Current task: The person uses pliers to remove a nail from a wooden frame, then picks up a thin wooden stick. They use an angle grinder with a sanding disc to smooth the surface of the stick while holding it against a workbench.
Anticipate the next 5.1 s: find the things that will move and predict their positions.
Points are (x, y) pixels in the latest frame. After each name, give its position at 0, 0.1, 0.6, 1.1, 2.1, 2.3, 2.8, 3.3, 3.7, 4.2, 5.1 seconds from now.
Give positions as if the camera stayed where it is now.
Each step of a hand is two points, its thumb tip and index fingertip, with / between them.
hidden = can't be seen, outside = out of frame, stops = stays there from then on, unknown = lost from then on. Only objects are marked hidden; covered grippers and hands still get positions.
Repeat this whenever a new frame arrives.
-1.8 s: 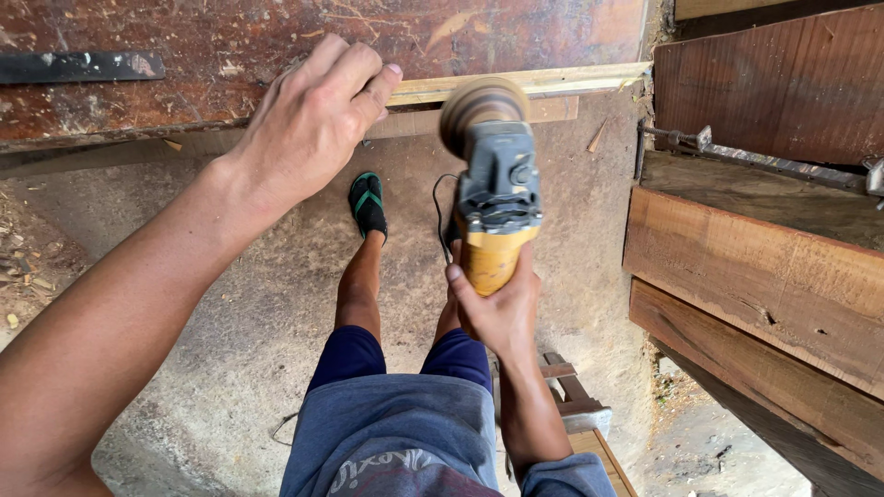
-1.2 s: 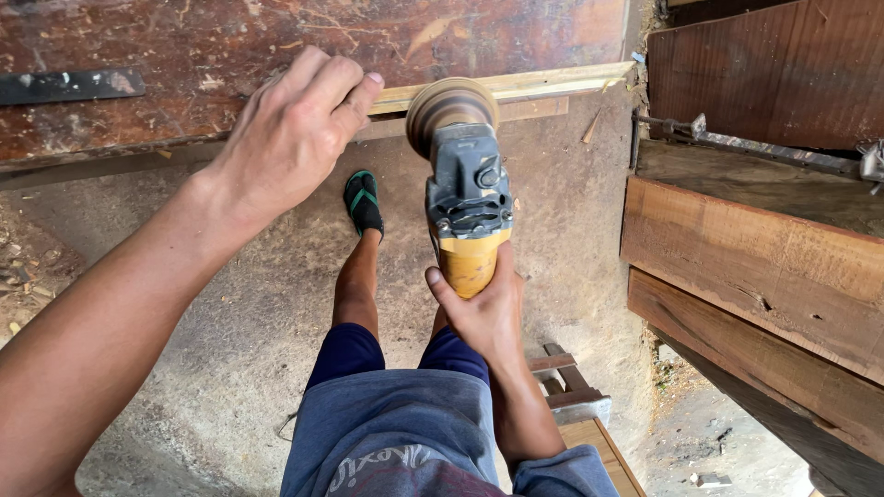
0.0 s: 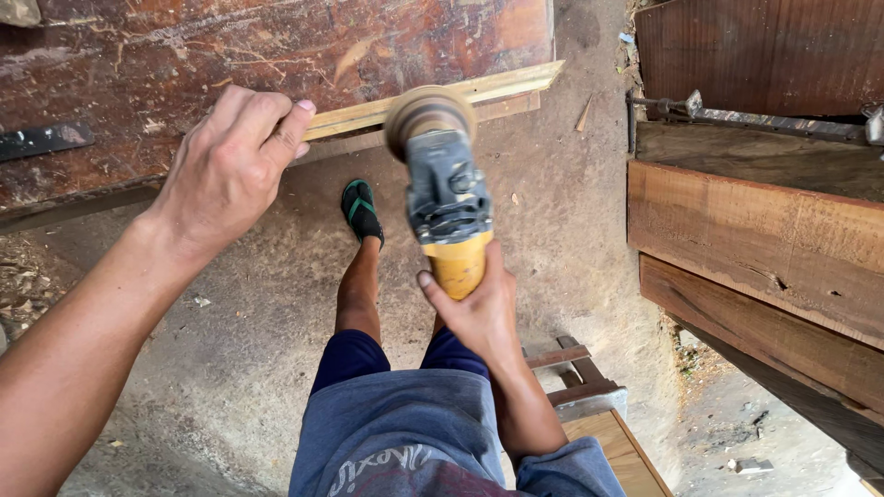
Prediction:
yellow and grey angle grinder: (449, 204) (482, 197) (453, 203) (451, 202) (488, 190) (506, 182) (449, 203) (445, 201) (620, 231) (598, 243) (430, 220)
thin pale wooden stick: (425, 101) (425, 99) (422, 103) (417, 104) (401, 106) (403, 105) (402, 108) (400, 110) (386, 107) (385, 100) (409, 110)
left hand: (303, 142)/(310, 106) (300, 141)/(310, 106) (300, 143)/(309, 107) (296, 141)/(308, 107) (286, 146)/(300, 107) (285, 148)/(299, 106) (290, 147)/(297, 113) (290, 151)/(296, 115) (257, 138)/(279, 119) (276, 133)/(284, 111) (281, 137)/(282, 112)
right hand: (422, 276)/(465, 243) (443, 267)/(490, 229) (427, 275)/(471, 241) (430, 275)/(475, 242) (461, 260)/(502, 226) (472, 253)/(514, 216) (434, 274)/(472, 229) (427, 275)/(470, 242) (556, 278)/(585, 257) (543, 293)/(568, 271) (391, 285)/(430, 241)

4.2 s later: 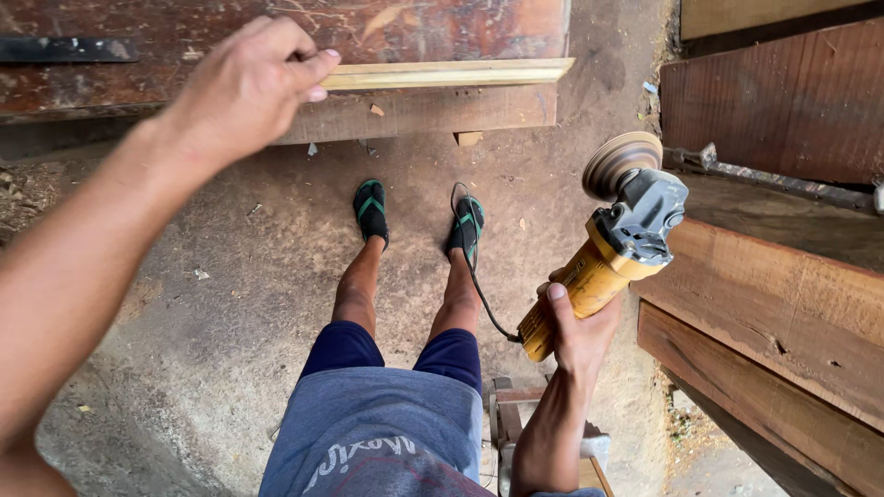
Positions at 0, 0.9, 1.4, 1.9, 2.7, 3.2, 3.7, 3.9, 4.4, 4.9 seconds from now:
yellow and grey angle grinder: (615, 243) (455, 192) (461, 187) (445, 187) (445, 193) (466, 189) (436, 192) (451, 196) (456, 193) (518, 208)
thin pale wooden stick: (431, 73) (455, 75) (450, 70) (452, 73) (450, 80) (449, 78) (449, 82) stops
left hand: (325, 86)/(336, 67) (330, 87)/(337, 61) (323, 85)/(338, 60) (317, 90)/(335, 59) (312, 95)/(335, 64) (310, 90)/(335, 66) (314, 96)/(337, 67) stops
right hand: (554, 285)/(580, 270) (408, 251)/(451, 215) (409, 243)/(453, 214) (397, 250)/(442, 215) (396, 252)/(441, 222) (416, 248)/(458, 220) (392, 255)/(442, 230) (405, 253)/(454, 225) (404, 254)/(452, 225) (459, 258)/(502, 234)

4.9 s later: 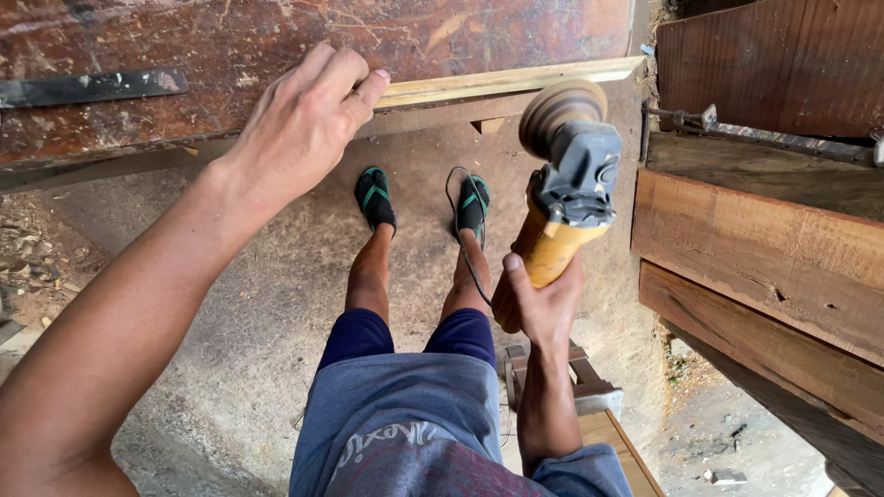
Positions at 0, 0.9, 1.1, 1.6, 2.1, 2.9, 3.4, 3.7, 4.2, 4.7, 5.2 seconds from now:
yellow and grey angle grinder: (564, 203) (488, 194) (483, 196) (502, 191) (488, 191) (498, 191) (495, 195) (557, 193) (527, 193) (535, 191) (562, 183)
thin pale wooden stick: (496, 83) (500, 86) (499, 84) (496, 86) (497, 87) (490, 89) (493, 92) (489, 93) (477, 97) (469, 95) (461, 98)
left hand: (359, 102)/(382, 72) (360, 106)/(383, 79) (359, 103)/(382, 76) (364, 107)/(381, 77) (361, 106)/(379, 80) (363, 113)/(373, 82) (373, 118)/(381, 88) (367, 120)/(375, 91) (360, 119)/(368, 92) (354, 119)/(360, 93) (345, 122)/(355, 95)
right hand: (508, 256)/(546, 230) (444, 259)/(485, 227) (446, 260)/(486, 230) (454, 257)/(495, 227) (450, 261)/(487, 227) (466, 253)/(504, 229) (473, 259)/(510, 234) (516, 249)/(556, 216) (500, 253)/(536, 224) (509, 251)/(547, 221) (525, 243)/(557, 213)

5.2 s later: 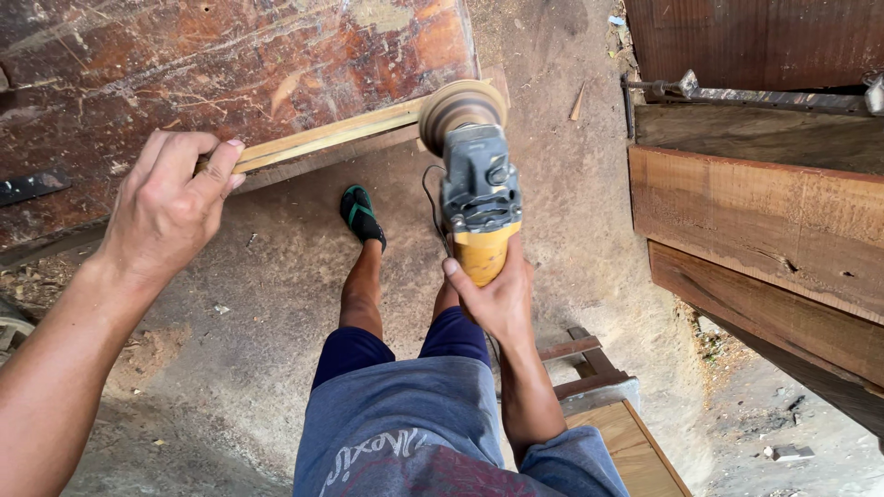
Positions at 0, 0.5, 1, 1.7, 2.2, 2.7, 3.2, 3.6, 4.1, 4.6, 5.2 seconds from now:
yellow and grey angle grinder: (478, 195) (453, 202) (424, 214) (422, 217) (609, 220) (584, 229) (545, 221) (473, 205) (405, 199) stops
thin pale wooden stick: (355, 127) (354, 127) (356, 130) (344, 136) (339, 109) (344, 93) (340, 106) stops
left hand: (237, 175)/(237, 149) (234, 177)/(234, 146) (249, 173)/(246, 146) (245, 174)/(241, 150) (231, 144)/(242, 122) (237, 134)/(246, 108) (254, 159)/(236, 118) (256, 158)/(244, 116) (249, 157)/(243, 126) (248, 157)/(241, 127) (242, 160)/(236, 130)
right hand: (444, 263)/(482, 225) (435, 269)/(472, 234) (411, 279)/(450, 245) (411, 284)/(449, 256) (572, 266)/(580, 244) (551, 273)/(561, 254) (501, 273)/(529, 247) (439, 270)/(471, 233) (387, 271)/(420, 235) (386, 271)/(422, 238) (390, 272)/(428, 240)

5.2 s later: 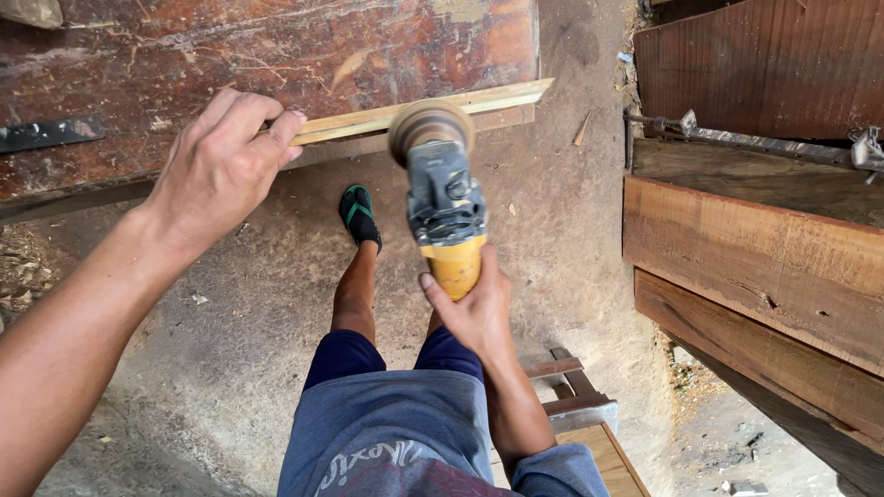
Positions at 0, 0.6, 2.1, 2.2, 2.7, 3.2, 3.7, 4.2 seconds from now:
yellow and grey angle grinder: (445, 211) (471, 207) (464, 227) (455, 219) (494, 238) (561, 266) (559, 241) (555, 225)
thin pale wooden stick: (410, 113) (413, 109) (424, 107) (435, 94) (429, 101) (397, 94) (346, 95) (373, 104)
left hand: (299, 151)/(299, 121) (295, 149)/(295, 118) (298, 132)/(295, 111) (301, 128)/(305, 114) (281, 94)/(296, 93) (426, 67)/(430, 61) (294, 129)/(284, 98) (358, 118)/(359, 90)
right hand: (424, 276)/(463, 247) (449, 270)/(486, 239) (425, 282)/(458, 249) (415, 284)/(449, 251) (448, 296)/(478, 267) (518, 307)/(540, 285) (512, 292)/(539, 264) (503, 283)/(532, 258)

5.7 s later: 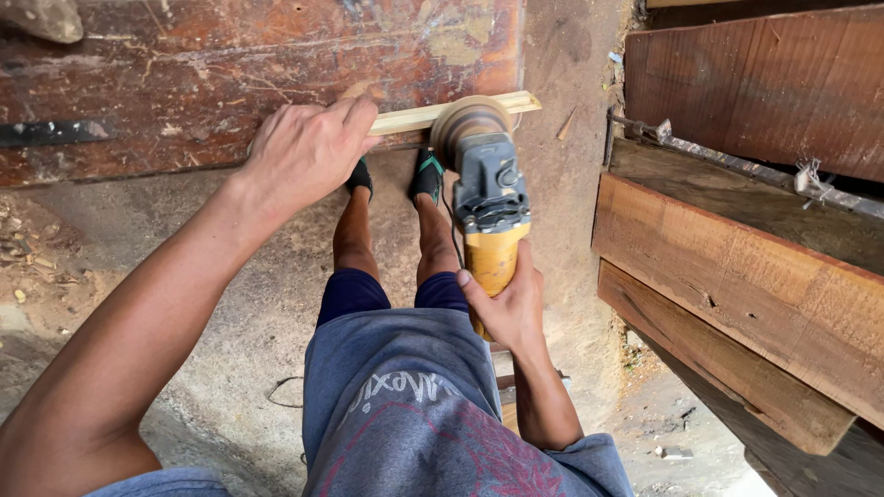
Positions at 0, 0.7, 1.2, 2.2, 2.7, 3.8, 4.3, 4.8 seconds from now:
yellow and grey angle grinder: (490, 210) (470, 213) (488, 214) (498, 205) (485, 205) (570, 213) (511, 218) (466, 227)
thin pale wooden stick: (401, 121) (396, 128) (396, 129) (403, 124) (400, 124) (395, 128) (390, 139) (386, 146)
left hand: (377, 136)/(359, 115) (371, 136)/(350, 130) (370, 137)/(351, 133) (368, 134)/(348, 131) (364, 138)/(348, 128) (361, 139)/(342, 135) (357, 143)/(340, 146) (356, 143)/(340, 151)
right hand: (460, 272)/(494, 240) (445, 278)/(483, 249) (456, 276)/(493, 245) (466, 265)/(503, 236) (464, 268)/(501, 237) (524, 261)/(551, 240) (479, 278)/(510, 242) (446, 287)/(484, 254)

